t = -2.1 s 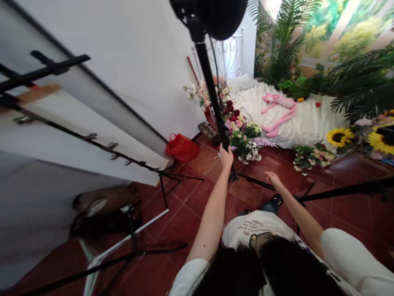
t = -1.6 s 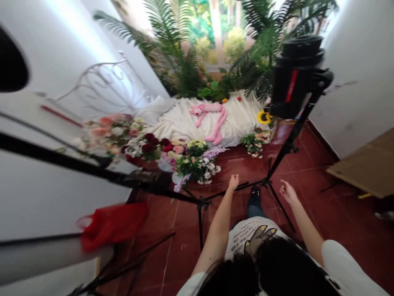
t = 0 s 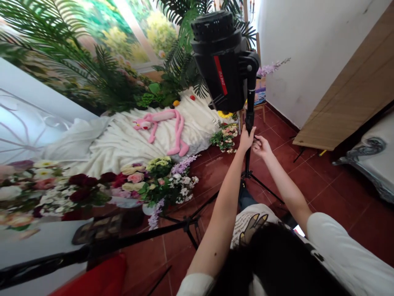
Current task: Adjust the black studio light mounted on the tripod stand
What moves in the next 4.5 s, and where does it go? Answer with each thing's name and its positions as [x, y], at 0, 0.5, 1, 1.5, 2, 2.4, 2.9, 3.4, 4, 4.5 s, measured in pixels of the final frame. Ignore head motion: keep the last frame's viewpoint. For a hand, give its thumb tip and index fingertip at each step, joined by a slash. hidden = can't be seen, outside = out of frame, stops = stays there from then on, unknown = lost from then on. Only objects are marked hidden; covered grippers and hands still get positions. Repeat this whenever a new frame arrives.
black red-striped studio light on tripod stand: [228, 74] [229, 76] [230, 75] [229, 73] [228, 72] [226, 78] [226, 77] [228, 78] [227, 61] [222, 29]
right hand: [253, 135]/[261, 141] [256, 142]/[258, 138] [257, 148]/[255, 144] [247, 135]/[252, 127] [242, 125]/[247, 125] [242, 127]/[243, 125] [255, 136]/[254, 130] [246, 129]/[248, 131] [246, 126]/[251, 124] [247, 116]/[251, 114]

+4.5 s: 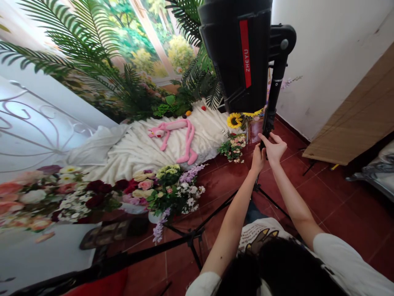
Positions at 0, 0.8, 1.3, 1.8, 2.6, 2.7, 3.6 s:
black red-striped studio light on tripod stand: [243, 58] [240, 52] [239, 52] stops
right hand: [261, 134]/[265, 131] [272, 155]/[269, 149] [269, 161]/[270, 153] [270, 161]/[272, 155] [273, 153]/[271, 161] [272, 153]/[271, 161] [268, 158]/[272, 154]

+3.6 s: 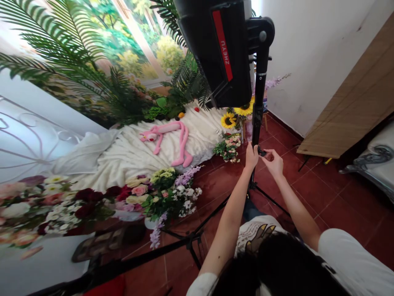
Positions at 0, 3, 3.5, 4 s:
black red-striped studio light on tripod stand: [222, 53] [147, 294] stops
black dome reflector light on tripod stand: [89, 278] outside hidden hidden
left hand: [256, 144]/[256, 142] [83, 279]/[91, 266] [81, 277]/[88, 266] [78, 281]/[86, 269]
right hand: [260, 156]/[264, 151] [108, 248]/[94, 254] unknown

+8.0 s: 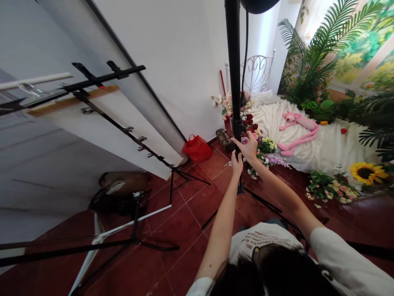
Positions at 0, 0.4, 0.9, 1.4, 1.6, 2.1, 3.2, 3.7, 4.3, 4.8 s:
black dome reflector light on tripod stand: [235, 78] [235, 79] [235, 81] [235, 82] [235, 80] [235, 81] [235, 85] stops
left hand: [240, 153]/[237, 149] [240, 153]/[238, 150] [240, 153]/[238, 150] [240, 153]/[239, 150] [240, 153]/[238, 150] [240, 153]/[237, 149] [239, 154]/[238, 150] [241, 153]/[239, 149] [241, 153]/[239, 150] [243, 171]/[238, 166]
right hand: [232, 136]/[240, 135] [241, 151]/[240, 144] [243, 157]/[240, 146] [242, 148]/[239, 145] [244, 143]/[241, 144] [240, 146]/[243, 145] [247, 145]/[248, 151] unknown

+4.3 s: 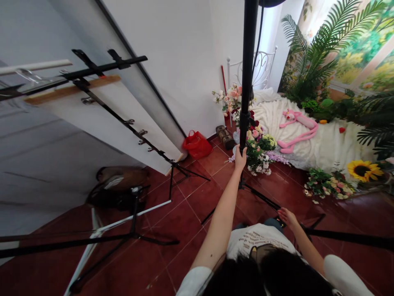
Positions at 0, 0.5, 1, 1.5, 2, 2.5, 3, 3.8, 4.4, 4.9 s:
black dome reflector light on tripod stand: [247, 78] [243, 79] [262, 161] stops
left hand: [245, 148]/[243, 145] [245, 166]/[241, 161] [324, 203]/[319, 206] outside outside outside outside outside outside outside
right hand: [283, 209]/[283, 208] [287, 212]/[288, 212] [354, 257]/[358, 260] outside outside outside outside outside outside outside

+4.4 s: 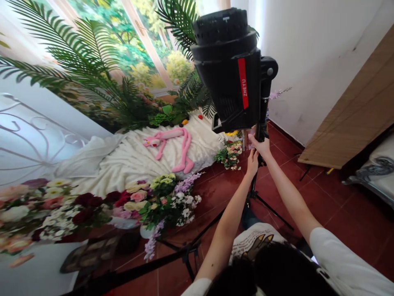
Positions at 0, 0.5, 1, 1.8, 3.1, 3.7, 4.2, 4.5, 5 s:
black red-striped studio light on tripod stand: [234, 81] [236, 103] [234, 109] [235, 108] [235, 109] [233, 107] [230, 104] stops
right hand: [249, 134]/[253, 140] [249, 143]/[254, 148] [248, 147]/[254, 152] [265, 164]/[265, 160] [266, 164]/[267, 162] [263, 166]/[267, 162] [260, 160]/[266, 157] [260, 158]/[266, 155] [261, 156]/[264, 157]

